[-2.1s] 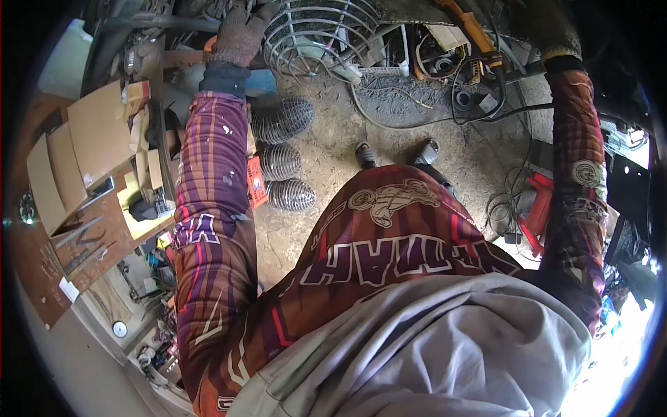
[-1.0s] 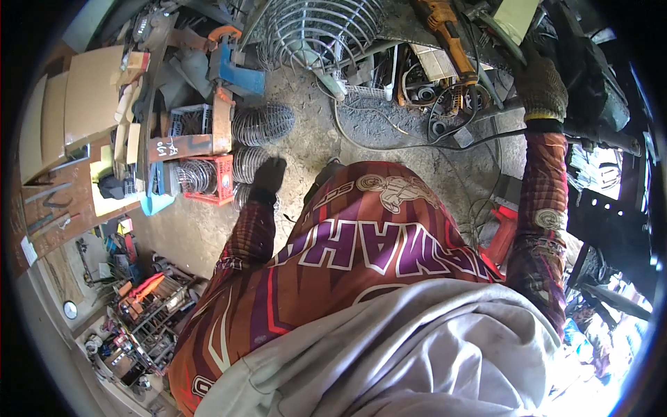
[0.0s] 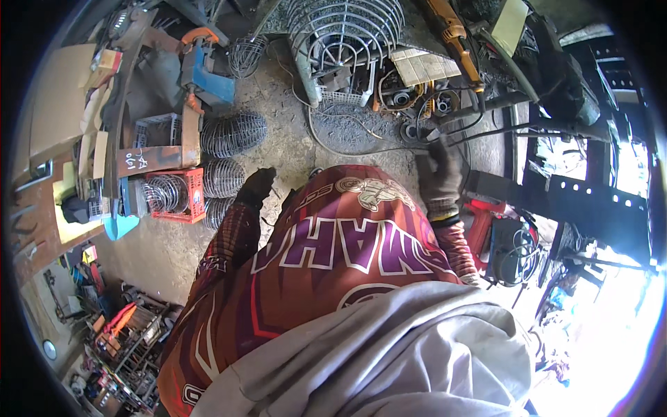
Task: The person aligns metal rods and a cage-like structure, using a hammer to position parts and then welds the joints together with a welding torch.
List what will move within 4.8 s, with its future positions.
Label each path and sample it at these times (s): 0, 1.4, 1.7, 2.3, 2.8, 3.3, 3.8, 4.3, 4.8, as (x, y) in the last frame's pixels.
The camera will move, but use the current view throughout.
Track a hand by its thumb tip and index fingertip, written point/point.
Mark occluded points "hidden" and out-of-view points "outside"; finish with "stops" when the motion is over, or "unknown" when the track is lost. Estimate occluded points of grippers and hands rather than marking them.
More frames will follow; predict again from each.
thin straight metal rod: (267, 198) hidden (267, 183) (278, 55) (303, 31) (319, 28) (334, 36) (347, 43) (350, 45)
left hand: (271, 172)/(274, 177) (262, 187)/(262, 184) (272, 169)/(267, 179) (286, 47)/(291, 56) (326, 22)/(320, 38) (356, 10)/(338, 26) (363, 15)/(363, 11) outside/(342, 11) (377, 10)/(349, 15)
right hand: (419, 158)/(435, 140) (394, 222)/(398, 217) (391, 214)/(399, 206) (398, 201)/(399, 201) (396, 205)/(394, 209) (397, 195)/(397, 200) (386, 184)/(392, 183) (343, 82)/(350, 79) (340, 74)/(350, 76)

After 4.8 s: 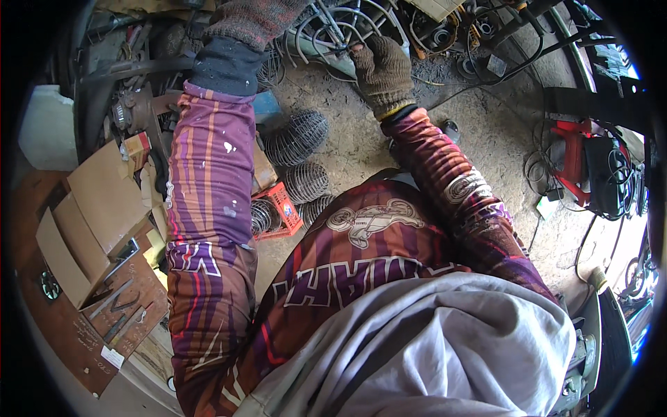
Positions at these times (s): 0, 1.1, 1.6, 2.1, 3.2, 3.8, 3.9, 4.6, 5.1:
thin straight metal rod: (325, 16) (321, 20) (323, 20) (322, 24) outside outside (318, 2) (354, 43) (357, 37)
left hand: outside outside outside outside outside outside/(297, 0) outside outside outside
right hand: (347, 48)/(361, 43) (348, 47)/(355, 47) (351, 47)/(361, 43) (361, 65)/(374, 59) unknown

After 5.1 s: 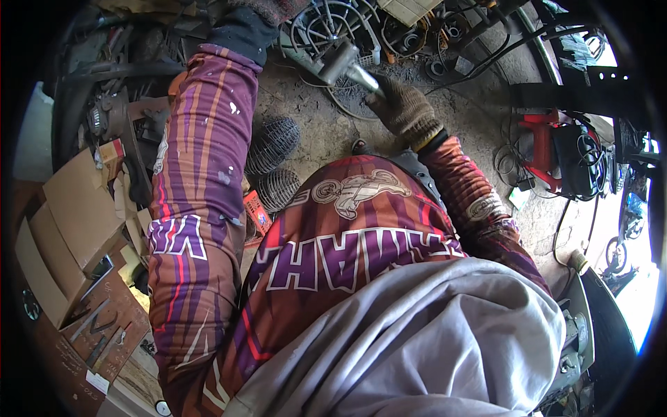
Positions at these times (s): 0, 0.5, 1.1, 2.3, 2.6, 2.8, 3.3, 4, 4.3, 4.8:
thin straight metal rod: (328, 17) (321, 12) (317, 9) (296, 9) outside outside outside outside outside outside
steel hammer with metal handle: (347, 68) (344, 64) (337, 81) hidden hidden hidden hidden hidden hidden hidden

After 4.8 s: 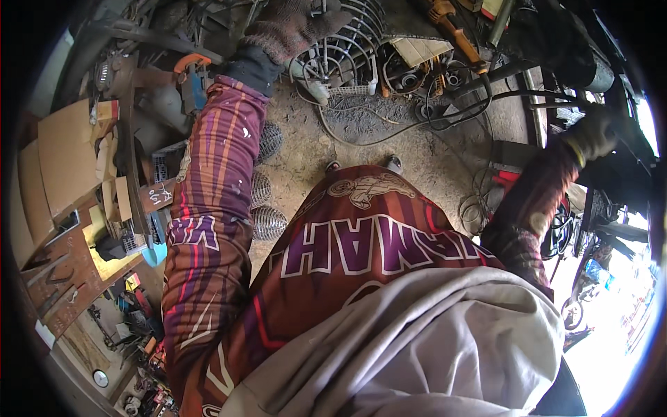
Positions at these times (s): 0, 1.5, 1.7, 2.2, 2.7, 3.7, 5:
thin straight metal rod: (323, 21) (331, 64) (332, 63) (329, 65) (329, 57) (341, 55) hidden
welding electrode holder with cable: (610, 117) (386, 111) (373, 107) (368, 106) (370, 107) (363, 109) (358, 113)
left hand: (325, 5)/outside outside/(307, 18) outside/(305, 14) outside/(322, 16) (347, 16)/(338, 14) outside/(337, 17) (361, 14)/outside
right hand: (609, 108)/(604, 104) (362, 129)/(372, 105) (353, 126)/(362, 105) (349, 129)/(359, 106) (351, 128)/(361, 109) (345, 132)/(358, 107) (346, 121)/(356, 101)

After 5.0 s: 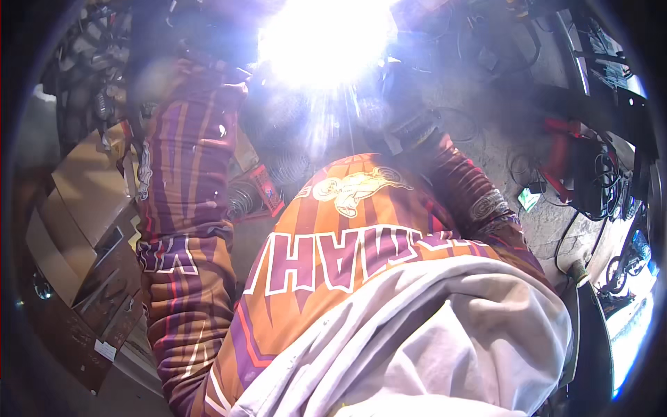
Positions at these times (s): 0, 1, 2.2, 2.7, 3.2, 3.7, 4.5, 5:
welding electrode holder with cable: (375, 78) (379, 68) (367, 73) (372, 68) (365, 68) (365, 68) (401, 57) (424, 67)
right hand: (362, 91)/(370, 63) (364, 91)/(373, 61) (355, 87)/(367, 64) (356, 95)/(374, 60) (356, 92)/(373, 61) (358, 85)/(360, 66) (381, 72)/(390, 56) (401, 90)/(420, 67)

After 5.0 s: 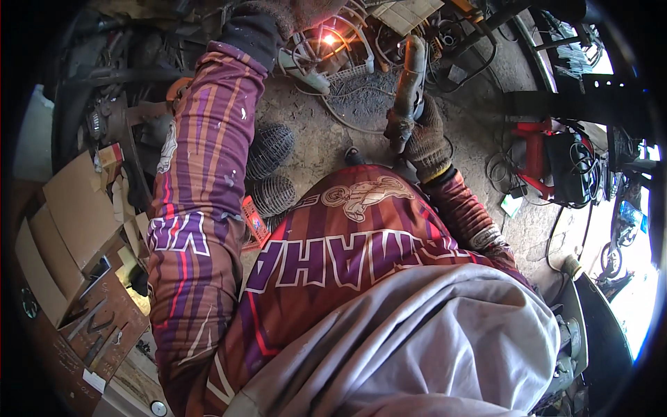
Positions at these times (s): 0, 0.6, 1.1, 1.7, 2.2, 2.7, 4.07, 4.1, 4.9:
thin straight metal rod: (319, 31) outside outside (156, 31) (207, 29) (222, 41) stops
welding electrode holder with cable: (407, 92) (443, 100) (450, 85) (446, 98) (457, 92) (477, 77) (472, 61) (468, 60) (539, 145)
left hand: outside outside outside (140, 23)/(145, 21) (218, 24)/(217, 14) (203, 40)/(196, 16) (406, 128)/(417, 125) (403, 130)/(412, 126) (489, 42)/(482, 38)
right hand: (388, 115)/(404, 92) (430, 121)/(438, 102) (443, 107)/(444, 90) (451, 121)/(444, 99) (472, 97)/(459, 104) (473, 127)/(461, 95) (452, 118)/(472, 72) (455, 115)/(472, 68) (507, 159)/(534, 140)

